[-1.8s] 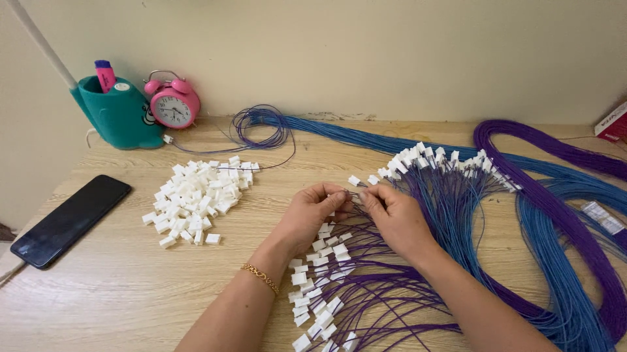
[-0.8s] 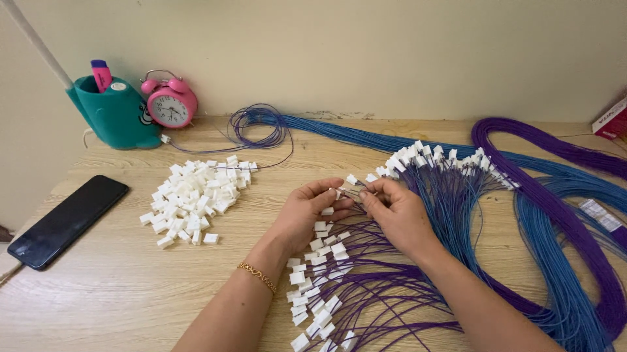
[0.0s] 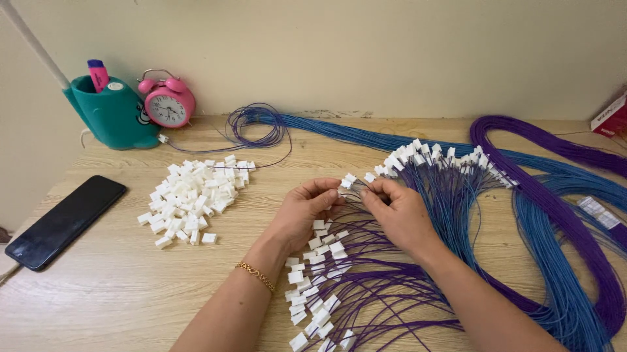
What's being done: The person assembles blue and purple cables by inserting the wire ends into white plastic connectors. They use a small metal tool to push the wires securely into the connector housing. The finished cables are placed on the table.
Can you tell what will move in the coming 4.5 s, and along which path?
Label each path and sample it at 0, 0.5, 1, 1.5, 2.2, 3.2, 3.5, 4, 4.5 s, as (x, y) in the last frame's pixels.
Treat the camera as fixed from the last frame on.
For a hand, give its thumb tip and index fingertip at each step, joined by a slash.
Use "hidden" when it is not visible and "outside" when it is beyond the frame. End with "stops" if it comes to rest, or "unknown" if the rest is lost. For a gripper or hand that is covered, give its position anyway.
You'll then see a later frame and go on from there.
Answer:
white connector on purple wire: hidden (336, 192) (339, 195) (339, 197) (340, 189) (344, 184) (346, 183) (346, 182) hidden
right hand: (364, 193)/(363, 197) (362, 197)/(363, 205) (360, 204)/(362, 209) (357, 203)/(361, 208) (349, 196)/(339, 192) (359, 194)/(355, 196) (362, 194)/(358, 194) (360, 198)/(361, 198) (360, 200)/(362, 200)

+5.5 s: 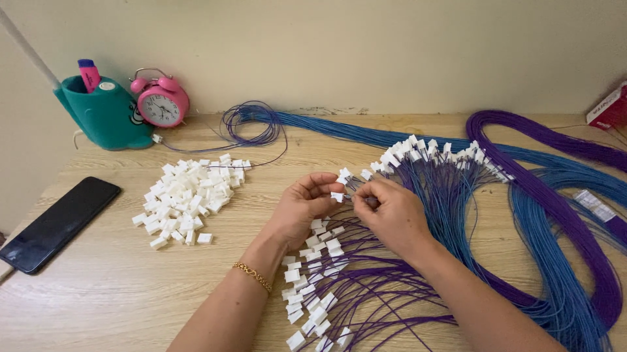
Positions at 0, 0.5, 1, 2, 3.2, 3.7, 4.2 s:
bundle of blue wires with metal tips: (558, 286) (558, 286) (558, 286) (558, 286) (558, 286) outside outside
small bunch of blue and purple cables with connectors: (356, 181) (356, 181) (354, 182) (406, 166) (372, 174) stops
white connector on purple wire: (337, 197) (339, 199) (328, 186) hidden hidden hidden hidden
left hand: (338, 204)/(335, 178) (342, 206)/(340, 179) (330, 197)/(330, 177) (337, 219)/(338, 216) (338, 213)/(336, 212) (279, 241)/(283, 231) (281, 294)/(292, 283)
right hand: (356, 198)/(357, 200) (352, 201)/(354, 202) (353, 209)/(340, 206) (417, 178)/(409, 170) outside outside outside

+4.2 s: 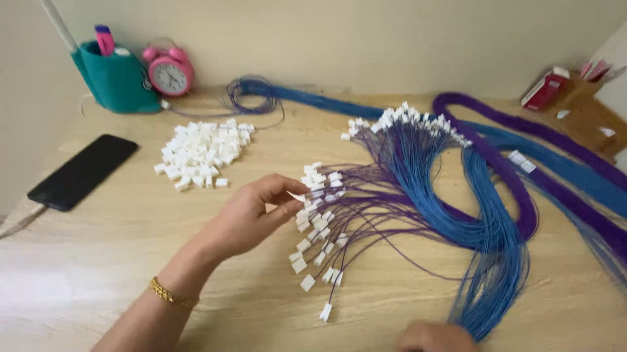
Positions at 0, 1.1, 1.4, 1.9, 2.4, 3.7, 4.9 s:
bundle of blue wires with metal tips: (482, 308) (412, 176) (406, 178) (405, 196) (404, 200) stops
left hand: (300, 202)/(307, 197) (338, 85)/(345, 97) (346, 111)/(348, 117) (338, 132)/(339, 133) (329, 170)/(319, 168) (328, 142)/(334, 136) (335, 143)/(340, 136)
right hand: (409, 347)/(394, 328) (365, 114)/(367, 130) (356, 122)/(361, 135) (354, 127)/(363, 141) (355, 133)/(360, 138) (353, 135)/(355, 140) (350, 138)/(355, 142)

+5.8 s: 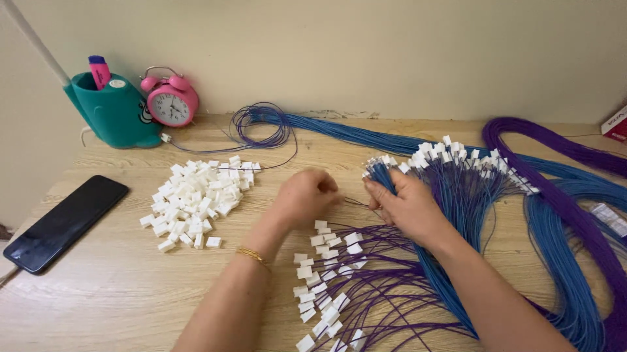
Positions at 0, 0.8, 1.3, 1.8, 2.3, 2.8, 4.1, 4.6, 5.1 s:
white connector on purple wire: hidden hidden (322, 216) (336, 202) (350, 187) (351, 187) (350, 185) (353, 186) (356, 188)
left hand: (340, 201)/(335, 193) (315, 232)/(323, 221) (316, 224)/(323, 214) (334, 197)/(341, 189) (347, 189)/(352, 182) (350, 188)/(351, 185) (345, 176)/(350, 187) (350, 175)/(352, 189) (354, 175)/(357, 188)

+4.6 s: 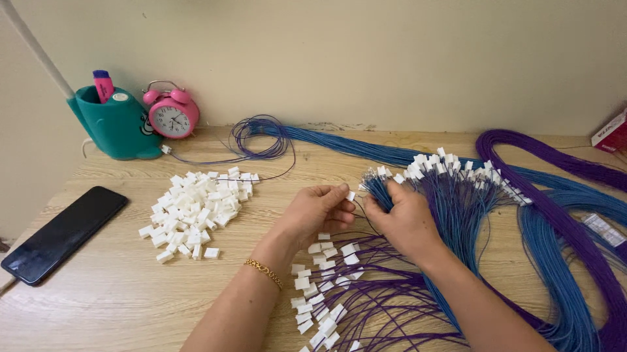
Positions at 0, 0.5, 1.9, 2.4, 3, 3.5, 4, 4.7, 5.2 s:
white connector on purple wire: hidden hidden hidden (334, 208) (343, 199) (341, 200) (343, 194) (348, 198) (353, 201)
left hand: (348, 185)/(350, 198) (352, 185)/(355, 197) (356, 192)/(355, 194) (332, 234)/(329, 225) (337, 198)/(343, 198) (339, 189)/(347, 193) (342, 197)/(345, 184) (348, 201)/(351, 189) (350, 201)/(353, 192)

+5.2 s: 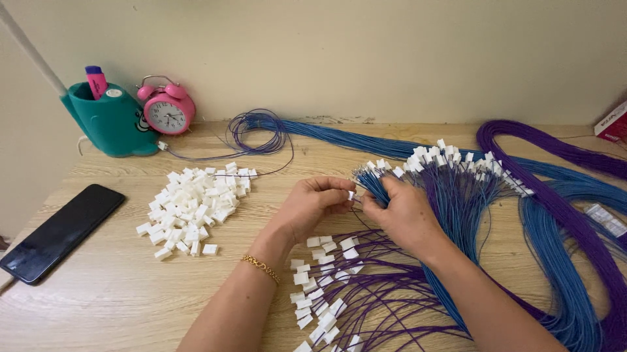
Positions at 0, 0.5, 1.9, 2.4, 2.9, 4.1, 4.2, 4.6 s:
white connector on purple wire: hidden hidden hidden hidden (352, 241) (351, 202) stops
left hand: (348, 195)/(351, 185) (349, 196)/(352, 187) (355, 194)/(353, 180) (350, 206)/(351, 185) (349, 250)/(353, 233) (351, 200)/(354, 195) stops
right hand: (363, 199)/(375, 202) (365, 199)/(377, 203) (363, 192)/(382, 204) (356, 194)/(363, 205) (362, 196)/(373, 208) (359, 196)/(367, 207) (357, 197)/(366, 210) (361, 192)/(374, 208)

